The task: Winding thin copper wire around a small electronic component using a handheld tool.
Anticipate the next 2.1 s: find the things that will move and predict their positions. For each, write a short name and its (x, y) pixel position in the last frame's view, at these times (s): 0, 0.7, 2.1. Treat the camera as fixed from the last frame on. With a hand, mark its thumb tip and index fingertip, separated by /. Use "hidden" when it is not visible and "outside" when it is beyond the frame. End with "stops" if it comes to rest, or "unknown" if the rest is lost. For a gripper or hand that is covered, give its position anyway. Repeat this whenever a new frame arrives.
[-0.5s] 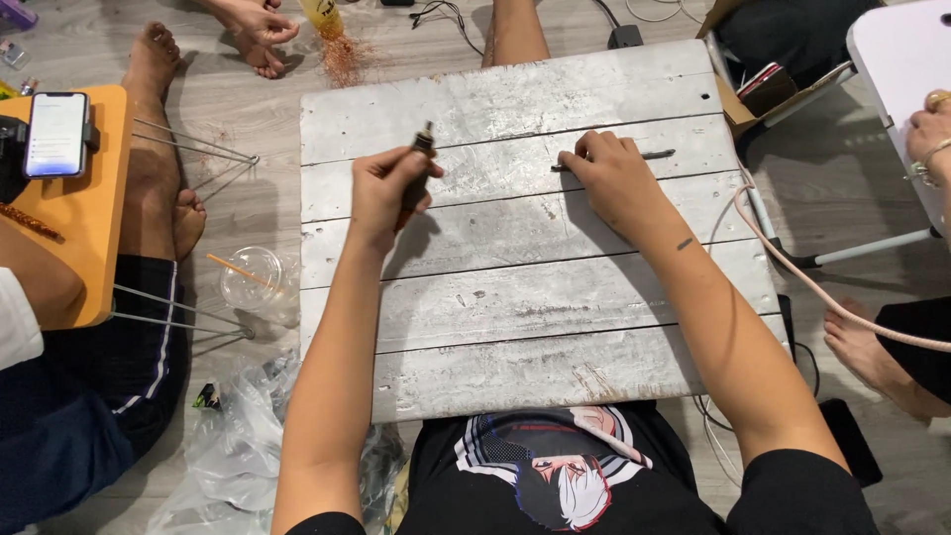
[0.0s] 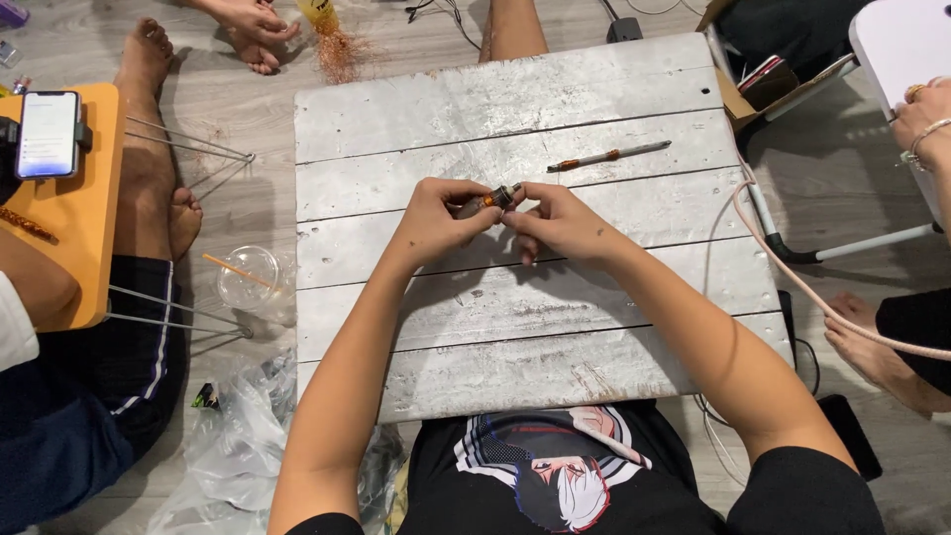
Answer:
dark screwdriver handle with copper wire: (484, 202) (489, 226) (482, 209)
left hand: (493, 214)/(495, 201) (507, 243)/(490, 215) (490, 221)/(464, 194)

